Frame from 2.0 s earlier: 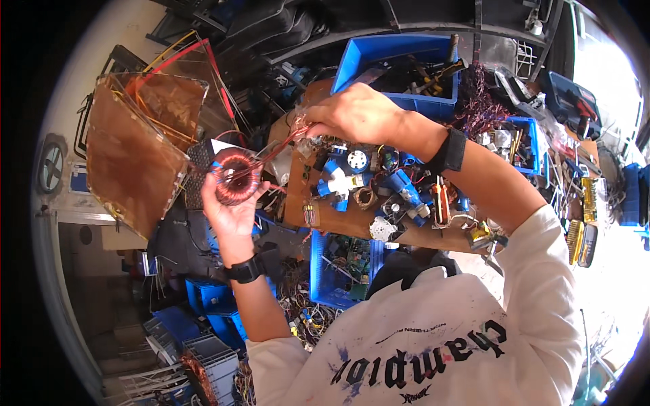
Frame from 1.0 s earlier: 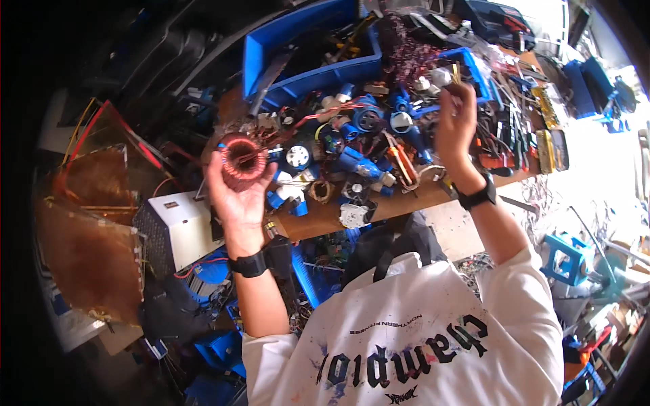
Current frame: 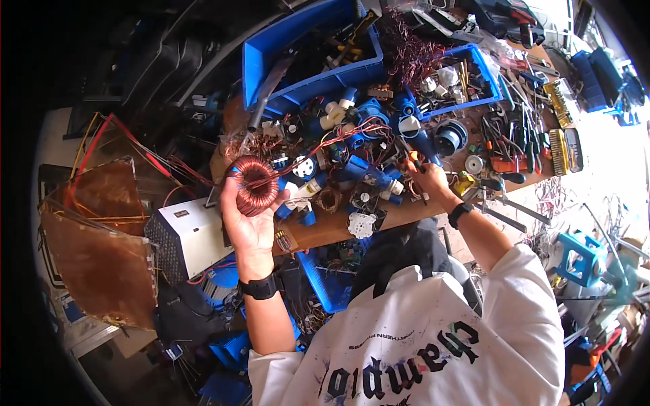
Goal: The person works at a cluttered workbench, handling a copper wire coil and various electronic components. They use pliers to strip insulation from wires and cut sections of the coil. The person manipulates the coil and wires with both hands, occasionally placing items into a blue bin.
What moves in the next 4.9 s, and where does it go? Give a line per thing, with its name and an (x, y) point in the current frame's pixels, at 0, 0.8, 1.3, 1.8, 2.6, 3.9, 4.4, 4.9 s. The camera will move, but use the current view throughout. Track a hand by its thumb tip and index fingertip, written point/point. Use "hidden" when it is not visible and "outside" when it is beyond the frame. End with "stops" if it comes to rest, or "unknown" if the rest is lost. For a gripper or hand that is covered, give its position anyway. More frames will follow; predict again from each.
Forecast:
copper wire toroidal coil with leads: (251, 184) (267, 174) (267, 172) (254, 184) (259, 193) (263, 193) (273, 195) (272, 194)
orange-handled cutting pliers: (414, 161) (420, 176) (429, 201) (387, 225) (374, 239) (365, 257) (350, 260) (341, 262)
left hand: (225, 181)/(247, 164) (239, 167)/(259, 154) (245, 162)/(264, 150) (241, 176)/(258, 156) (256, 193)/(269, 156) (261, 187)/(276, 156) (271, 183)/(292, 158) (264, 181)/(292, 158)
right hand: (410, 168)/(418, 171) (419, 195)/(421, 187) (431, 238)/(441, 235) (414, 283)/(423, 277) (436, 290)/(425, 268) (431, 286)/(416, 271) (417, 282)/(415, 264) (426, 268)/(411, 242)

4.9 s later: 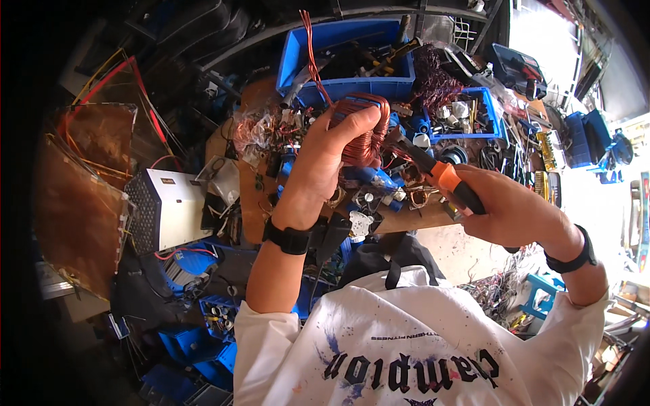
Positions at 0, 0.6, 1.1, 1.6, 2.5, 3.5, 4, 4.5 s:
copper wire toroidal coil with leads: (361, 129) (361, 130) (357, 133) (358, 131) (354, 132) (351, 138) (354, 135) (356, 133)
orange-handled cutting pliers: (439, 174) (441, 170) (442, 172) (442, 169) (438, 163) (435, 168) (439, 161) (439, 153)
left hand: (373, 109)/(382, 108) (370, 108)/(382, 111) (365, 108)/(381, 110) (366, 107)/(382, 113) (359, 103)/(375, 110) (348, 108)/(369, 112) (355, 98)/(377, 112) (353, 97)/(377, 112)
right hand: (470, 217)/(457, 197) (469, 215)/(458, 192) (457, 216)/(464, 199) (463, 203)/(449, 186) (469, 205)/(464, 194) (473, 204)/(449, 177) (470, 192)/(450, 157) (474, 189)/(463, 172)

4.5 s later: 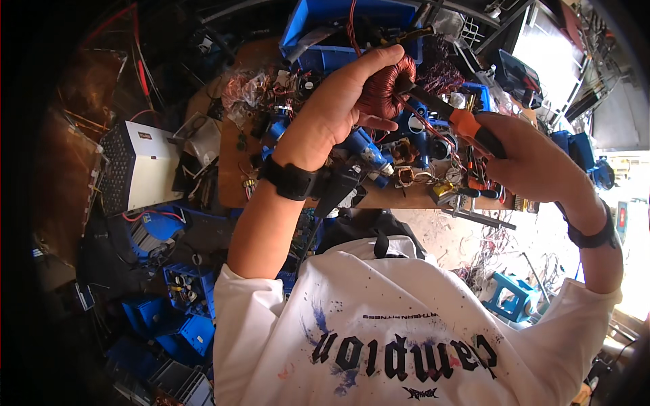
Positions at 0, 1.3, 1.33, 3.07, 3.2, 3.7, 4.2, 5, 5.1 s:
copper wire toroidal coil with leads: (387, 86) (384, 90) (384, 90) (389, 92) (386, 92) (365, 97) (366, 91) (356, 106) (352, 113)
orange-handled cutting pliers: (461, 123) (443, 127) (442, 127) (442, 125) (441, 125) (447, 115) (456, 123) (476, 146) (471, 158)
left hand: (396, 49)/(409, 72) (392, 60)/(398, 78) (392, 60)/(398, 79) (397, 62)/(403, 83) (394, 61)/(400, 84) (363, 68)/(371, 78) (356, 62)/(373, 72) (350, 87)/(363, 96) (346, 93)/(359, 103)
right hand: (492, 162)/(481, 146) (445, 155)/(451, 131) (445, 154)/(450, 131) (447, 148)/(449, 135) (438, 137)/(446, 126) (447, 134)/(450, 120) (447, 151)/(447, 144) (467, 156)/(465, 163) (463, 169)/(461, 176)

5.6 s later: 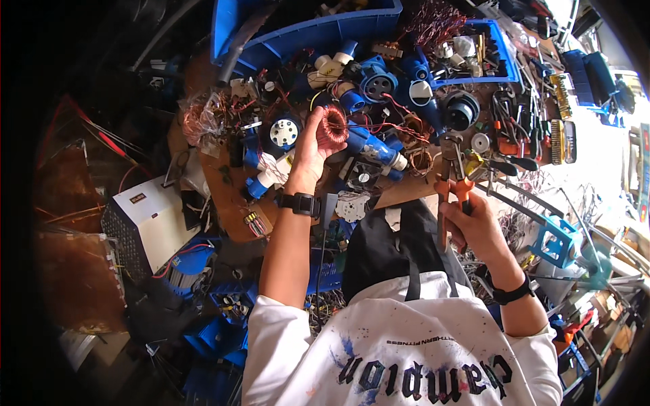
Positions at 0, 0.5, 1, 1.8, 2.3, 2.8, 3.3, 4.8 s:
copper wire toroidal coil with leads: (331, 127) (344, 114) (347, 105) stops
orange-handled cutting pliers: (454, 187) (421, 180) (422, 184) (426, 193) (427, 188) (417, 188) (407, 186) (404, 186)
white plastic plate with small fan: (351, 206) (351, 206) (351, 206) (351, 206) (351, 206) (354, 205) (361, 209) (228, 216)
left hand: (316, 109)/(334, 116) (333, 93)/(346, 103) (343, 80)/(352, 99) (348, 78)/(345, 105) (299, 206)/(287, 208) (363, 206)/(364, 206) (370, 207)/(368, 208) (240, 216)/(230, 212)
right hand: (444, 207)/(439, 190) (416, 194)/(410, 188) (420, 198)/(414, 191) (425, 206)/(419, 199) (424, 201)/(419, 196) (417, 202)/(418, 203) (408, 199)/(410, 201) (404, 196)/(407, 196)

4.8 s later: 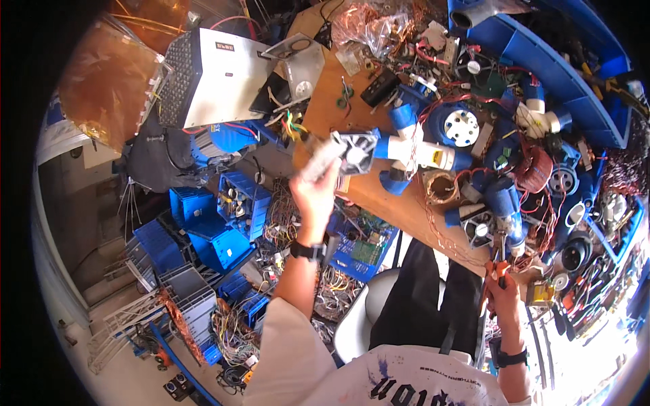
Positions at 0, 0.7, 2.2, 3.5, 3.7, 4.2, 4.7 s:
orange-handled cutting pliers: (496, 269) (493, 266) (538, 262) (554, 280) (569, 278) stops
white plastic plate with small fan: (331, 156) (344, 95) (343, 113) stops
left hand: (338, 163)/(331, 150) (356, 110)/(352, 98) (515, 273)/(505, 278) (529, 289)/(516, 294) (536, 284)/(532, 284) (444, 194)/(430, 184) (418, 206)/(421, 210)
right hand: (489, 277)/(489, 279) (486, 274)/(485, 271) (527, 272)/(530, 254) (536, 317)/(550, 268) (549, 320)/(568, 266) (552, 316)/(563, 271) (550, 316)/(563, 273)

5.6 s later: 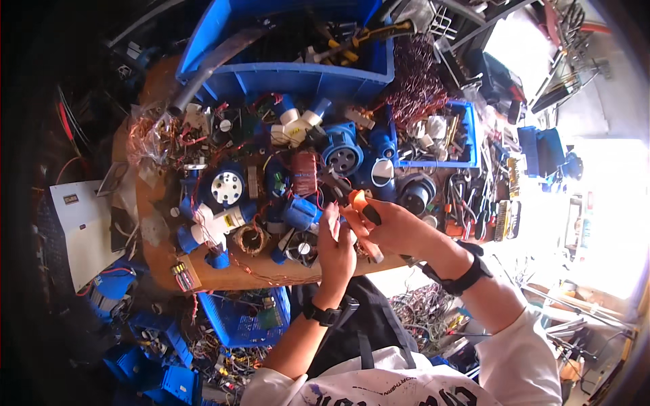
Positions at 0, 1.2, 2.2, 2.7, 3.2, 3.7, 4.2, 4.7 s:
copper wire toroidal coil with leads: (304, 173) (304, 173) (296, 178) (291, 187) (291, 187) (293, 185) stops
orange-handled cutting pliers: (354, 207) (363, 180) (379, 188) (367, 205) (346, 206) (341, 203) (348, 203) (350, 203)
left hand: (345, 225)/(333, 204) (350, 207)/(341, 196) (333, 204)/(331, 195) (323, 215)/(322, 207) (319, 213)/(326, 212) (321, 213)/(327, 210) (323, 211)/(327, 208) (327, 209)/(330, 209)
right hand: (357, 227)/(358, 212) (373, 189)/(375, 180) (384, 197)/(394, 200) (392, 222)/(373, 208) (362, 220)/(359, 214) (361, 219)/(358, 217) (370, 216)/(358, 217) (360, 214)/(360, 213)

